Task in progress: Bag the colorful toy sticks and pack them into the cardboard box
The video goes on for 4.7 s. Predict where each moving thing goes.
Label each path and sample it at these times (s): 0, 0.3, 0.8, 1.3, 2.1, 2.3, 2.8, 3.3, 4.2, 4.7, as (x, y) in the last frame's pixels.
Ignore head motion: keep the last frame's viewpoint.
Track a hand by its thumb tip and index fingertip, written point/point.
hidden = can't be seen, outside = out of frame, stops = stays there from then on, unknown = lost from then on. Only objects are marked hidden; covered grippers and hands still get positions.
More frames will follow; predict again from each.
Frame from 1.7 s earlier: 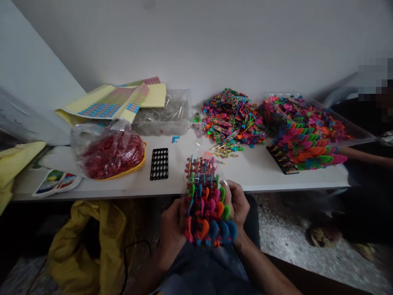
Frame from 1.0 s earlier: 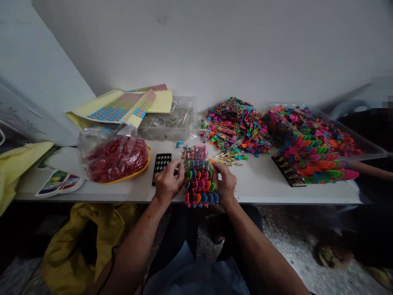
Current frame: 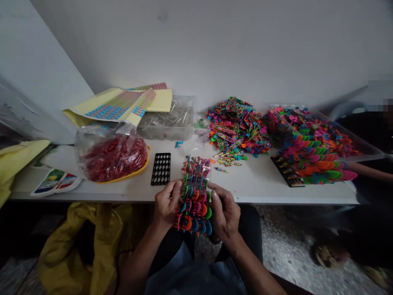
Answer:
rack of colorful toy sticks: (196, 197) (196, 198) (195, 197) (197, 202) (200, 179) (199, 177) (194, 152) (193, 152) (191, 148) (189, 145)
clear plastic bag: (196, 172) (196, 173) (195, 176) (195, 179) (198, 168) (199, 167) (196, 161) (194, 159) (191, 152) (189, 148)
left hand: (180, 185)/(185, 183) (178, 188)/(181, 182) (182, 200)/(182, 198) (179, 208)/(183, 206) (185, 199)/(187, 201) (182, 193)/(184, 196) (180, 167)/(183, 167) (178, 144)/(177, 145) (174, 134)/(181, 129) (169, 130)/(178, 119)
right hand: (214, 199)/(210, 193) (212, 203)/(208, 200) (207, 198)/(203, 195) (212, 206)/(208, 210) (225, 187)/(220, 199) (223, 183)/(218, 194) (214, 151)/(211, 149) (204, 144)/(204, 145) (193, 125)/(194, 131) (194, 122)/(191, 125)

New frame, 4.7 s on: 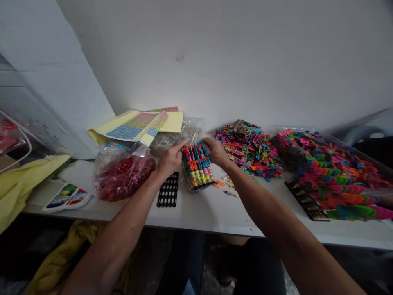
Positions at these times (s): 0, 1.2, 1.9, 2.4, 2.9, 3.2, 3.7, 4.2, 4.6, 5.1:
rack of colorful toy sticks: (198, 167) (197, 170) (211, 173) (210, 180) (197, 191) (193, 189) (201, 196) (215, 200) (199, 194) (202, 202)
clear plastic bag: (198, 170) (197, 167) (213, 162) (214, 167) (203, 178) (196, 177) (205, 188) (222, 195) (218, 217) (214, 214)
left hand: (180, 152)/(188, 141) (183, 146)/(188, 140) (194, 128)/(198, 112) (197, 135)/(199, 130) (189, 138)/(189, 133) (178, 154)/(168, 132) (200, 164)/(199, 172) (221, 174)/(222, 177) (263, 232)/(248, 222) unknown
right hand: (203, 144)/(200, 147) (206, 144)/(205, 148) (224, 120)/(225, 124) (242, 142)/(243, 128) unknown

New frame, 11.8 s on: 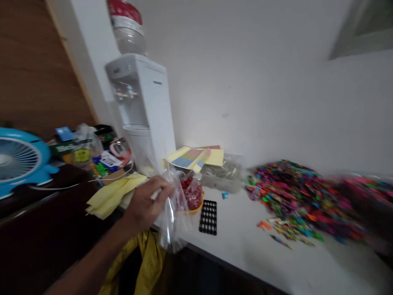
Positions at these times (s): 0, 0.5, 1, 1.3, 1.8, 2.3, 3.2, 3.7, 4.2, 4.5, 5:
rack of colorful toy sticks: hidden outside outside outside outside outside (256, 233) stops
clear plastic bag: (173, 209) outside outside outside outside outside outside outside outside outside outside
left hand: (171, 187)/(171, 194) (268, 293)/(260, 289) (271, 284)/outside (273, 284)/(273, 294) unknown

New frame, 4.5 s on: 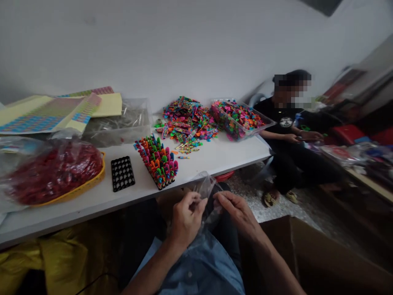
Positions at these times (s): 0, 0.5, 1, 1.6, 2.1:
clear plastic bag: (206, 201) (225, 191) (240, 142) (157, 80) (137, 108)
left hand: (203, 199)/(201, 200) (233, 184)/(230, 185) (229, 128)/(224, 124) (136, 88)/(135, 85) (123, 117)/(124, 116)
right hand: (220, 196)/(216, 205) (240, 178)/(237, 174) (263, 137)/(254, 139) (184, 78)/(178, 78) (157, 117)/(164, 121)

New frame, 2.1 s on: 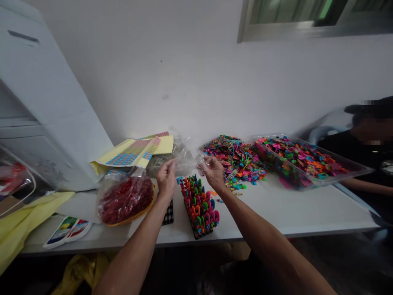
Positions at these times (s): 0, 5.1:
rack of colorful toy sticks: (199, 206) outside
clear plastic bag: (186, 154) (205, 284)
right hand: (201, 162)/(206, 165) outside

